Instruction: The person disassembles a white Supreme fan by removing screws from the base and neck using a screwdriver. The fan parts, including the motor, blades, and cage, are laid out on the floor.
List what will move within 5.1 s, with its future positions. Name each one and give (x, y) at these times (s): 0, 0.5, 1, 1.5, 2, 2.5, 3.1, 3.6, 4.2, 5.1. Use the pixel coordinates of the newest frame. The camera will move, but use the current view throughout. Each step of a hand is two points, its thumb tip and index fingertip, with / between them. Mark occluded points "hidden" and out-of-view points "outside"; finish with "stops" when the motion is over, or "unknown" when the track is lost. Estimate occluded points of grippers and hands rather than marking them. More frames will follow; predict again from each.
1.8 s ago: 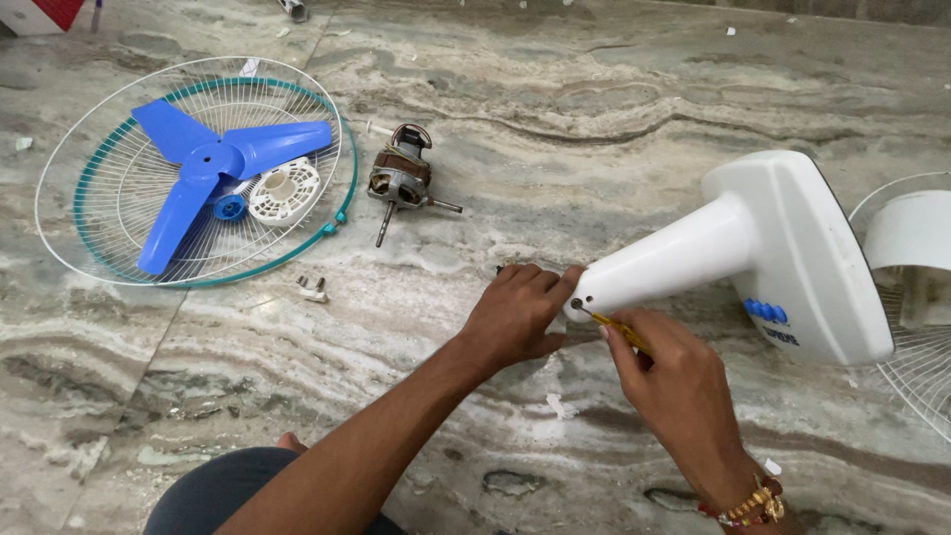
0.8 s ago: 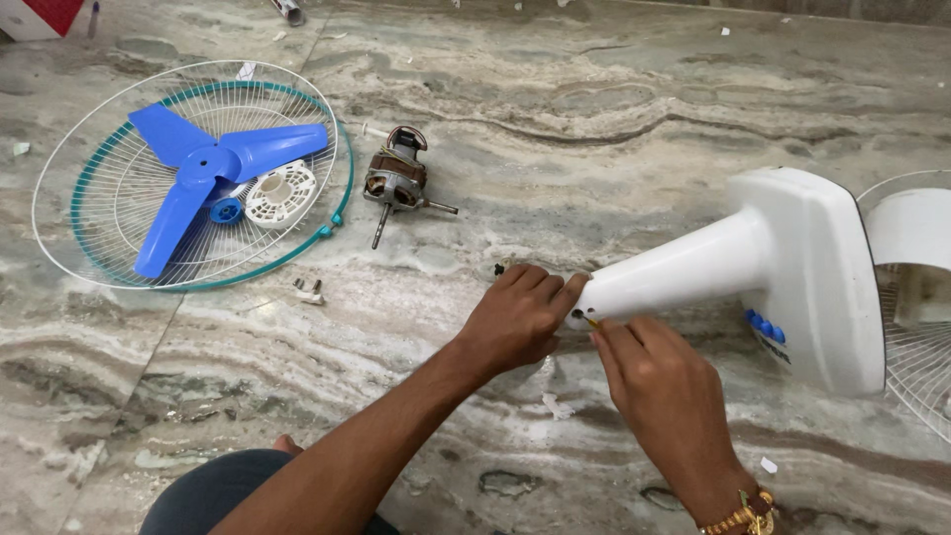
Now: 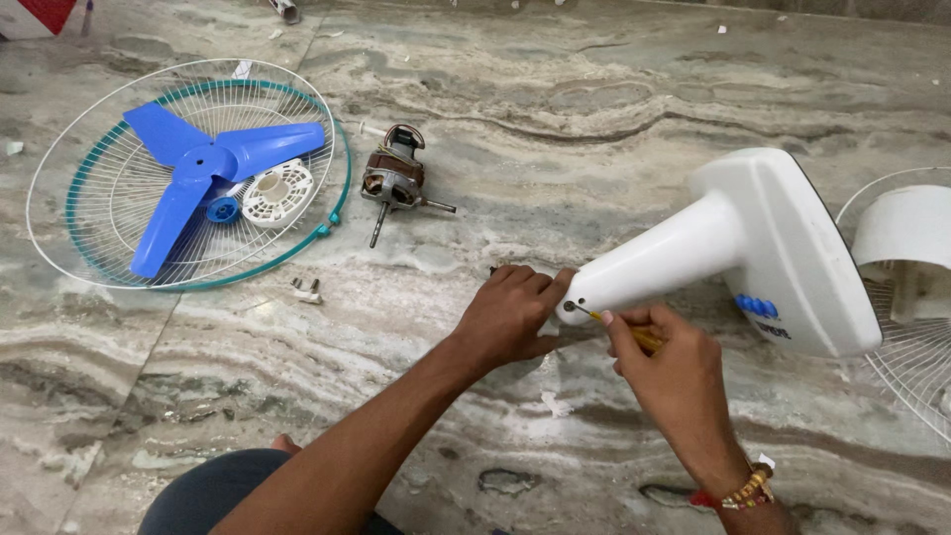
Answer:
yellow screwdriver: (629, 330) (609, 325) (597, 325) (627, 332) (625, 330) (621, 328) (600, 325) (610, 329) (618, 341) (616, 334)
right hand: (608, 321)/(619, 325) (602, 335)/(610, 320) (596, 338)/(605, 330) (611, 322)/(615, 327) (607, 320)/(614, 330) (610, 329)/(617, 315) (602, 338)/(608, 322) (598, 335)/(609, 326) (596, 332)/(603, 343) (602, 337)/(614, 322)

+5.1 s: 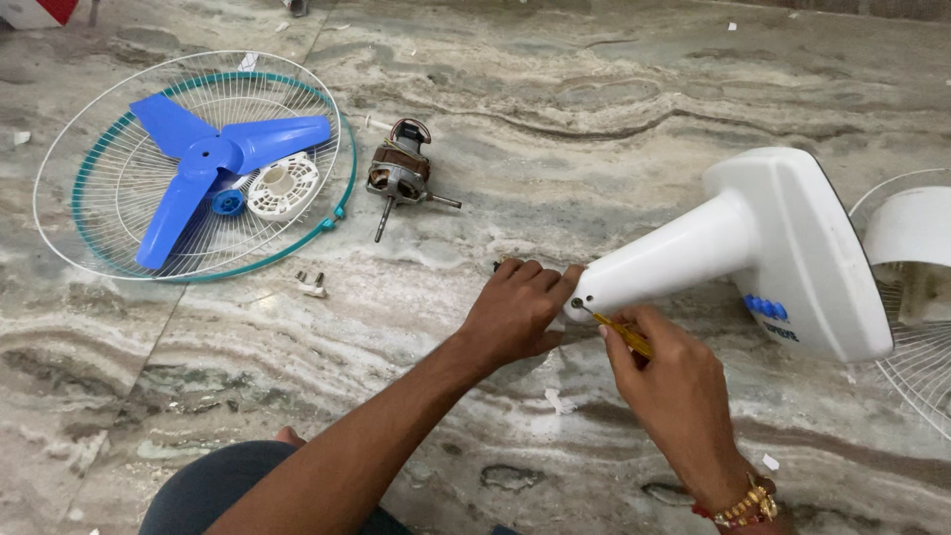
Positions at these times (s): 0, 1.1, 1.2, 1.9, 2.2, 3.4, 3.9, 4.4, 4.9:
left hand: (554, 336)/(574, 266) (558, 334)/(578, 267) (563, 337)/(577, 268) (567, 340)/(576, 269) (552, 331)/(578, 270) (567, 339)/(576, 268) stops
right hand: (608, 334)/(621, 320) (614, 322)/(622, 332) (613, 325)/(624, 327) (604, 332)/(613, 323) (614, 318)/(620, 333) (606, 331)/(621, 324) (603, 342)/(620, 317) (610, 342)/(632, 337) (617, 324)/(636, 348)

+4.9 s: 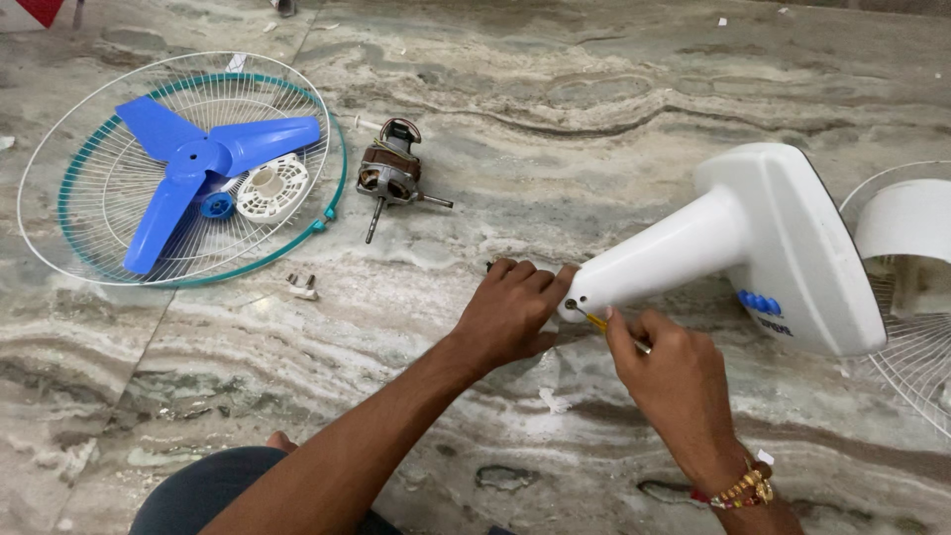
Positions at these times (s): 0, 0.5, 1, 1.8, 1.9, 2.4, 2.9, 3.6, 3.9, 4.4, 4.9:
yellow screwdriver: (603, 325) (628, 327) (620, 321) (627, 331) (628, 330) (632, 326) (625, 327) (626, 330) (625, 330) (617, 326) (616, 328)
right hand: (611, 322)/(631, 347) (613, 327)/(633, 322) (611, 333)/(622, 312) (609, 316)/(626, 329) (612, 314)/(627, 329) (616, 313)/(630, 317) (607, 320)/(626, 321) (616, 322)/(635, 330) (612, 321)/(631, 327) (600, 330)/(615, 323) (615, 312)/(632, 328)

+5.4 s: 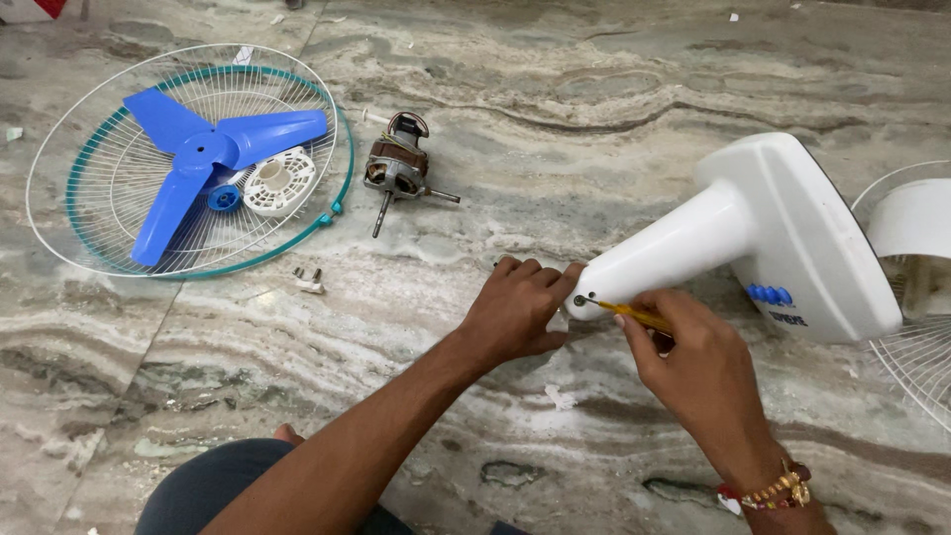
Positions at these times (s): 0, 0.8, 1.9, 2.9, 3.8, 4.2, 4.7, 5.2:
yellow screwdriver: (636, 315) (633, 325) (630, 333) (611, 322) (631, 332) (631, 324) (625, 327) (634, 333)
right hand: (626, 326)/(639, 310) (616, 328)/(626, 311) (607, 316)/(640, 341) (615, 339)/(627, 321) (612, 321)/(626, 335) (614, 320)/(624, 313) (605, 327)/(619, 321) (613, 319)/(625, 341)

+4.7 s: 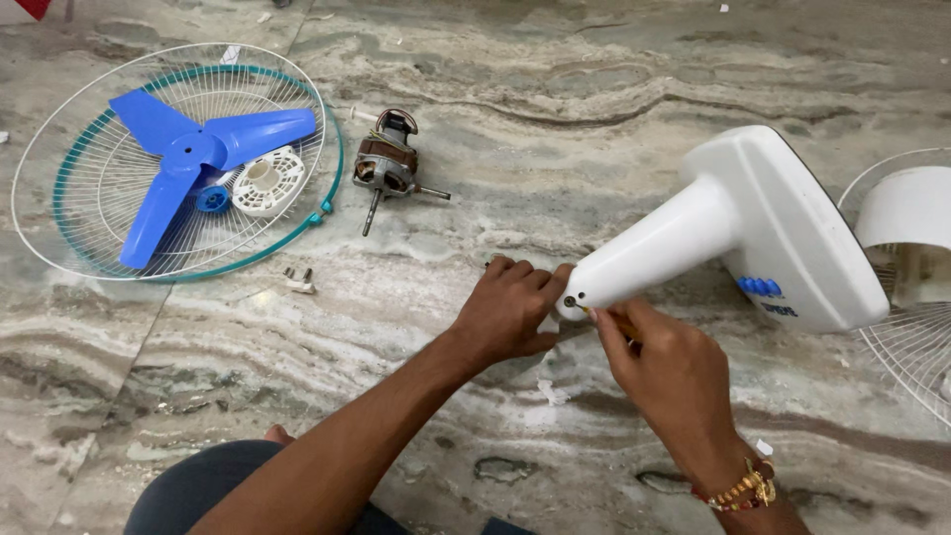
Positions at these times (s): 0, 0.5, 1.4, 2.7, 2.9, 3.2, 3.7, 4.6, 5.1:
yellow screwdriver: (618, 322) (627, 329) (616, 317) (633, 313) (635, 309) (620, 314) (632, 314) (614, 324) (637, 312)
left hand: (555, 336)/(565, 265) (561, 336)/(569, 266) (562, 339)/(565, 266) (562, 332)/(569, 258) (562, 336)/(567, 260) (563, 334)/(567, 260) (559, 336)/(565, 260) (559, 336)/(563, 261) (535, 323)/(553, 251)
right hand: (598, 323)/(612, 317) (606, 315)/(619, 337) (605, 330)/(620, 313) (619, 316)/(648, 294) (622, 313)/(642, 308) (601, 316)/(633, 324) (625, 303)/(646, 318) (591, 309)/(628, 331) (639, 284)/(654, 351)

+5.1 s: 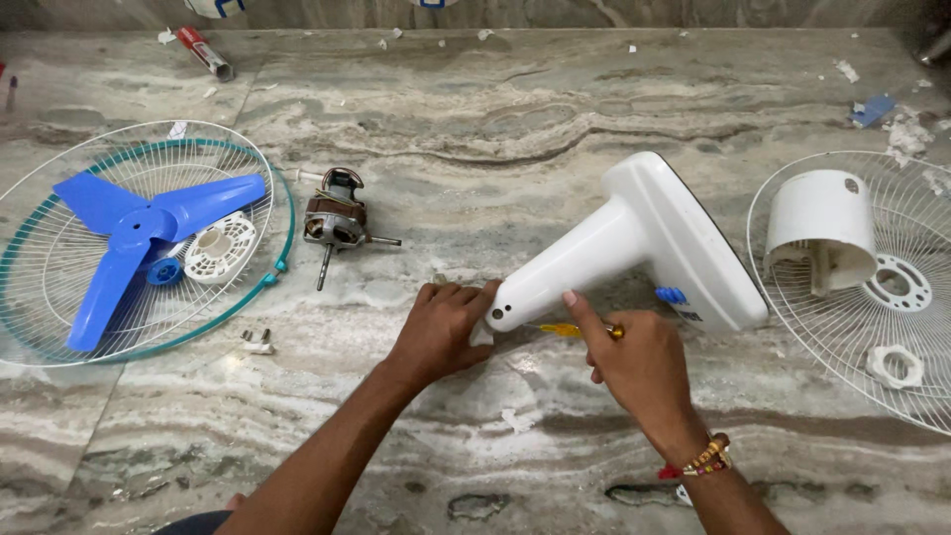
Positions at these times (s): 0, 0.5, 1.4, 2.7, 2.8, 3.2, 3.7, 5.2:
white fan stand with blue buttons: (649, 244) (591, 247) (536, 254) (633, 247) (636, 250) (637, 251) (626, 254) (663, 288)
yellow screwdriver: (571, 330) (631, 353) (626, 399) (629, 436) stops
left hand: (489, 352)/(496, 283) (437, 352)/(452, 286) (384, 371)/(401, 291) (470, 360)/(485, 291) (469, 361)/(489, 293) (492, 382)/(511, 309) (503, 389)/(510, 317) (496, 377)/(505, 337)
right hand: (569, 304)/(592, 365) (623, 331)/(648, 373) (638, 420)/(652, 408) (613, 329)/(633, 302) (580, 338)/(602, 295) (540, 352)/(533, 288) (553, 339)/(539, 293) (550, 354)/(532, 325)

